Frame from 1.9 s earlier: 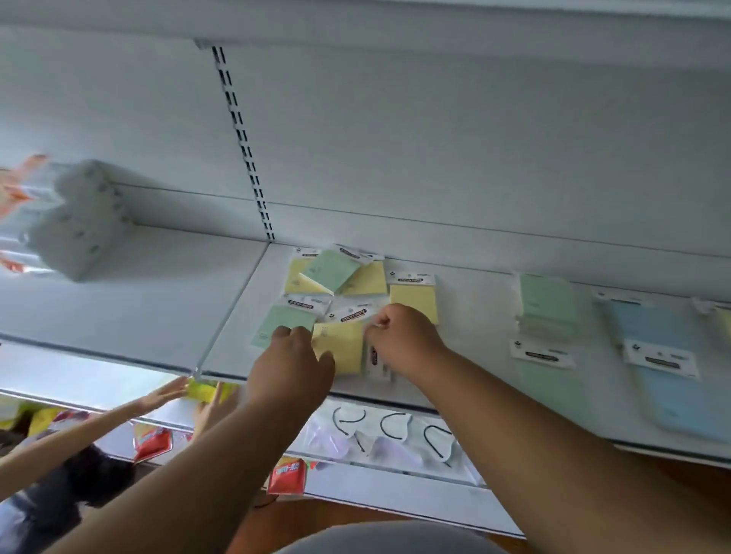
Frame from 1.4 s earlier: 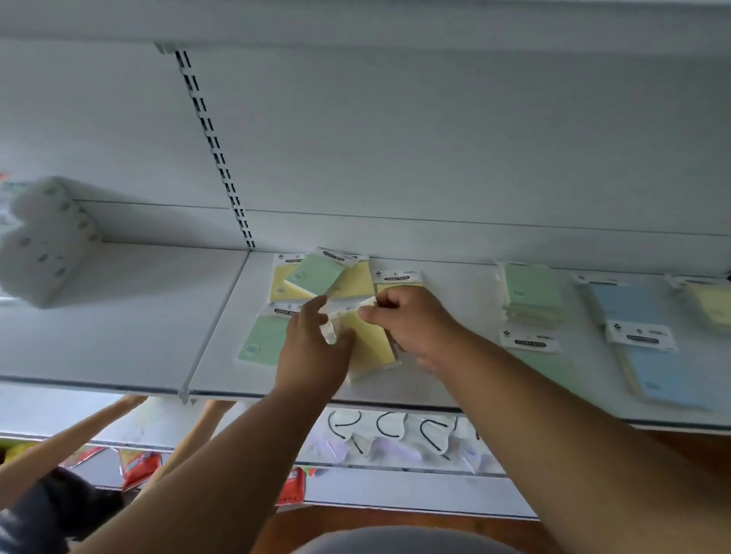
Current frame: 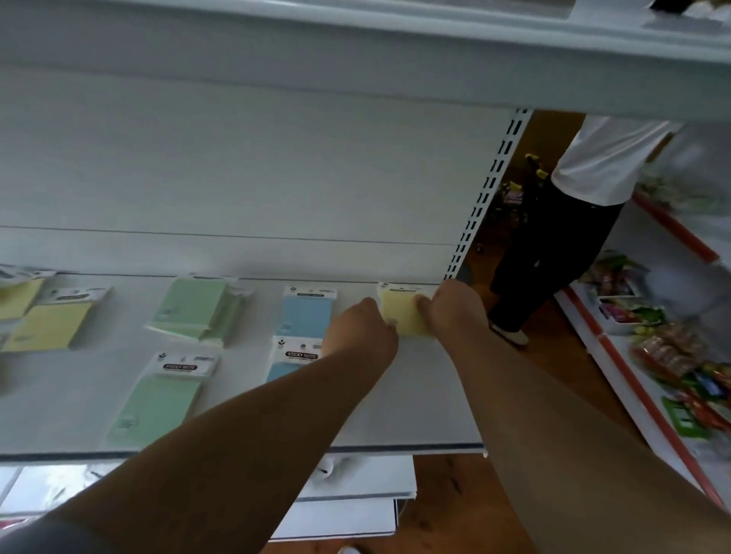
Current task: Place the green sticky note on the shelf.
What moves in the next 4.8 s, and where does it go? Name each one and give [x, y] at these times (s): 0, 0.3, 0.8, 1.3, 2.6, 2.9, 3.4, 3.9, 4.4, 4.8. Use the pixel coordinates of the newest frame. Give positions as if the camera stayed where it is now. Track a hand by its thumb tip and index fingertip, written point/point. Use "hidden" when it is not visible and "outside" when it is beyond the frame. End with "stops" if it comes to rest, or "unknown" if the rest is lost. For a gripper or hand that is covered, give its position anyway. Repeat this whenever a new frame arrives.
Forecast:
green sticky note pack: hidden hidden outside outside hidden [161, 407] [161, 407] hidden hidden hidden
green sticky note pack: outside outside outside outside outside outside outside [130, 387] [171, 399] [164, 400]
left hand: [391, 318]/[374, 316] [356, 328]/[345, 322] [34, 365]/[37, 355] outside [54, 422]/[52, 414] outside outside outside/[22, 382] [102, 412]/[106, 389] outside
right hand: [418, 292]/[439, 297] [375, 291]/[389, 306] [66, 312]/[85, 329] outside [82, 379]/[100, 393] outside outside [61, 363]/[90, 396] [147, 366]/[185, 349] outside

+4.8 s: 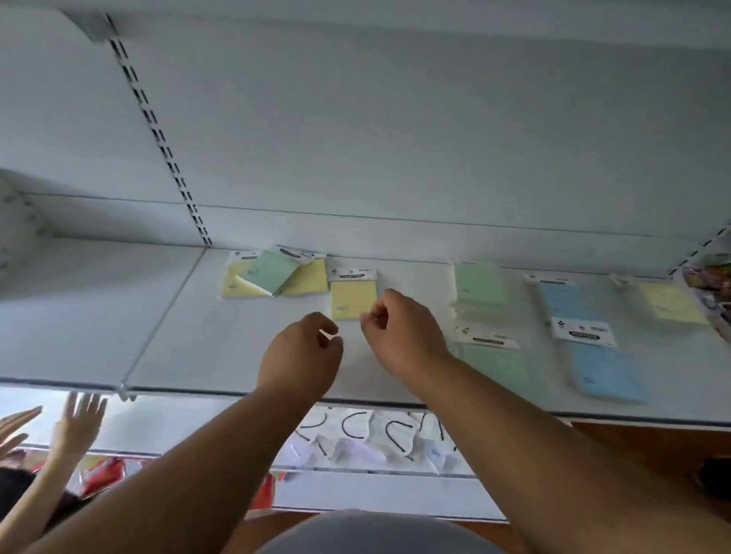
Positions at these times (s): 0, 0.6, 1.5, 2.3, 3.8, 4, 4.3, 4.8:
green sticky note pack: [271, 271] [274, 273] [490, 360] stops
yellow sticky note pack: [353, 295] [353, 295] [353, 295] [351, 294] outside [710, 377] stops
left hand: [334, 334]/[334, 327] [243, 272]/[241, 265] [468, 382]/[460, 363] [326, 322]/[317, 303] [723, 384]/[695, 370] [704, 388]/[679, 370] [692, 371]/[669, 353] [478, 323]/[470, 312]
right hand: [364, 312]/[375, 319] [286, 276]/[285, 282] [505, 338]/[528, 352] [361, 297]/[379, 293] outside [712, 358]/[729, 370] [704, 337]/[723, 341] [499, 279]/[507, 287]

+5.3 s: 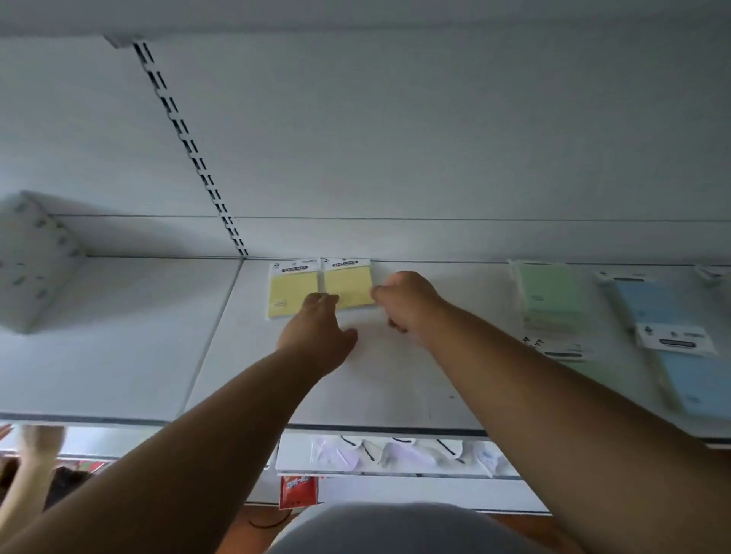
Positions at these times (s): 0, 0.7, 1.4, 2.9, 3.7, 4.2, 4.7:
yellow sticky note pack: [348, 283] [509, 298] outside hidden outside hidden hidden
yellow sticky note pack: [292, 290] [292, 290] [292, 290] [292, 290] [440, 334] outside outside
left hand: [354, 327]/[336, 292] [483, 330]/[476, 331] outside [280, 331]/[266, 305] [426, 345]/[432, 341] outside outside
right hand: [375, 291]/[382, 305] [540, 283]/[547, 281] outside [327, 304]/[337, 320] [460, 313]/[476, 307] outside outside

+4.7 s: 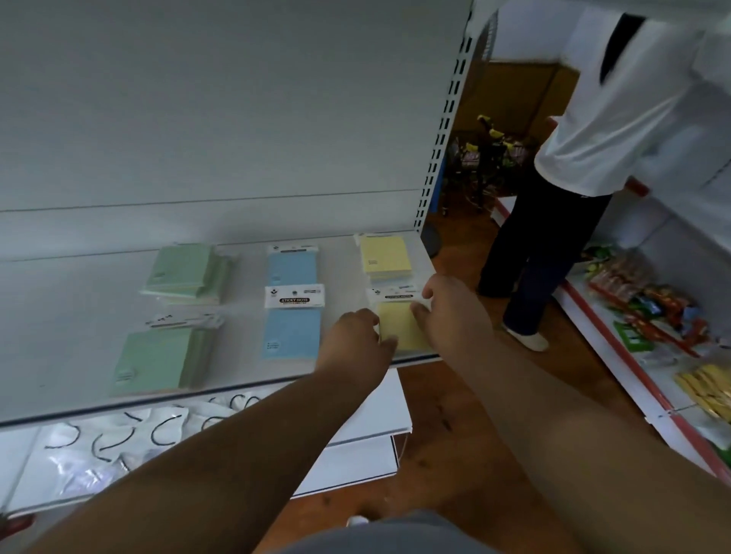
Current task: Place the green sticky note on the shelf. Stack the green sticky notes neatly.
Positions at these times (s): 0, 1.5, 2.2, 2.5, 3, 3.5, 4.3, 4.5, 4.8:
yellow sticky note pack: [402, 323] [331, 312] hidden hidden hidden hidden hidden hidden hidden
stack of green sticky notes: [185, 272] [137, 273] outside outside outside outside outside outside outside
left hand: [395, 332]/[377, 315] [128, 270]/[130, 281] outside outside outside outside outside outside outside
right hand: [414, 298]/[426, 292] [133, 272]/[155, 280] outside outside outside outside/[16, 288] outside/[7, 317] outside/[5, 317] outside

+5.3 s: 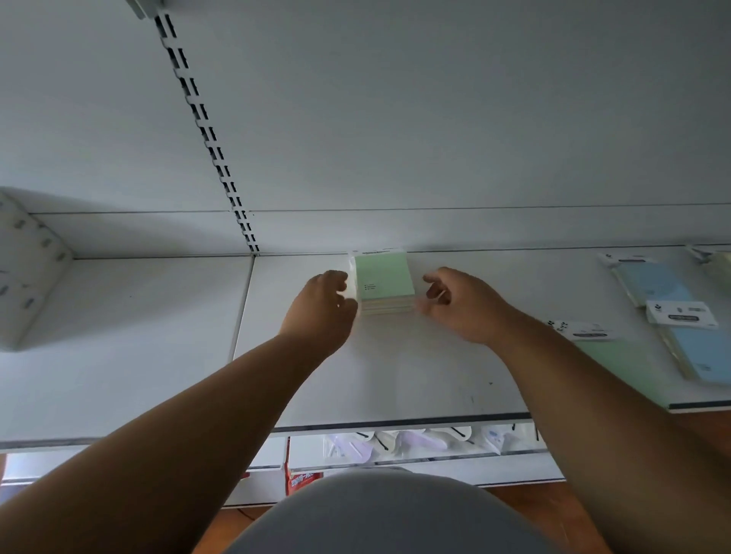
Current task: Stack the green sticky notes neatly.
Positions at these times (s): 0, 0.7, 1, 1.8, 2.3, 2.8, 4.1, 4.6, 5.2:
green sticky note pack: [619, 362] [619, 362] [619, 362] [619, 362] [619, 362] [619, 362] [571, 360] [425, 366] [402, 374]
left hand: [345, 294]/[344, 274] [366, 262]/[365, 268] [353, 308]/[354, 305] [362, 296]/[348, 302] [368, 292]/[349, 295] [367, 270]/[383, 271] [559, 364]/[556, 362] [407, 383]/[400, 341] [374, 371]/[363, 395]
right hand: [413, 299]/[420, 282] [408, 254]/[396, 258] [413, 315]/[424, 312] [414, 303]/[421, 306] [416, 294]/[428, 303] [418, 262]/[407, 273] [585, 349]/[590, 353] [444, 375]/[443, 330] [417, 361]/[428, 383]

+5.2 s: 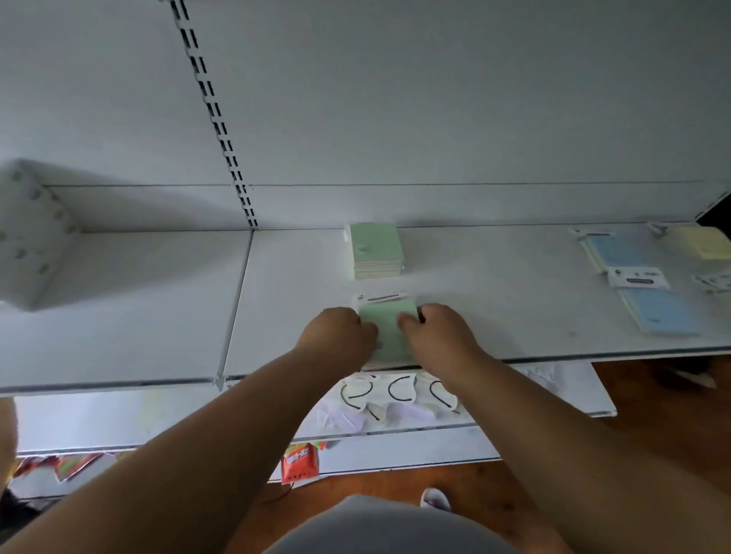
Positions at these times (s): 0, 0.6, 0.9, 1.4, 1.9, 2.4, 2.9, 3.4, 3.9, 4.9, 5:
left hand: [364, 323]/[354, 343] [347, 252]/[353, 257] [354, 244]/[369, 254] [338, 269]/[343, 269] [372, 363]/[356, 328] [366, 351]/[356, 326] [357, 352]/[346, 359] [361, 352]/[347, 351] [361, 350]/[346, 334] [456, 328]/[469, 320] [497, 322]/[506, 318]
right hand: [402, 314]/[412, 335] [412, 246]/[407, 249] [401, 239]/[386, 252] [423, 271]/[413, 284] [408, 358]/[412, 329] [406, 353]/[417, 342] [409, 353]/[425, 363] [415, 354]/[425, 358] [421, 344]/[431, 340] [517, 282]/[517, 278] [559, 275]/[560, 271]

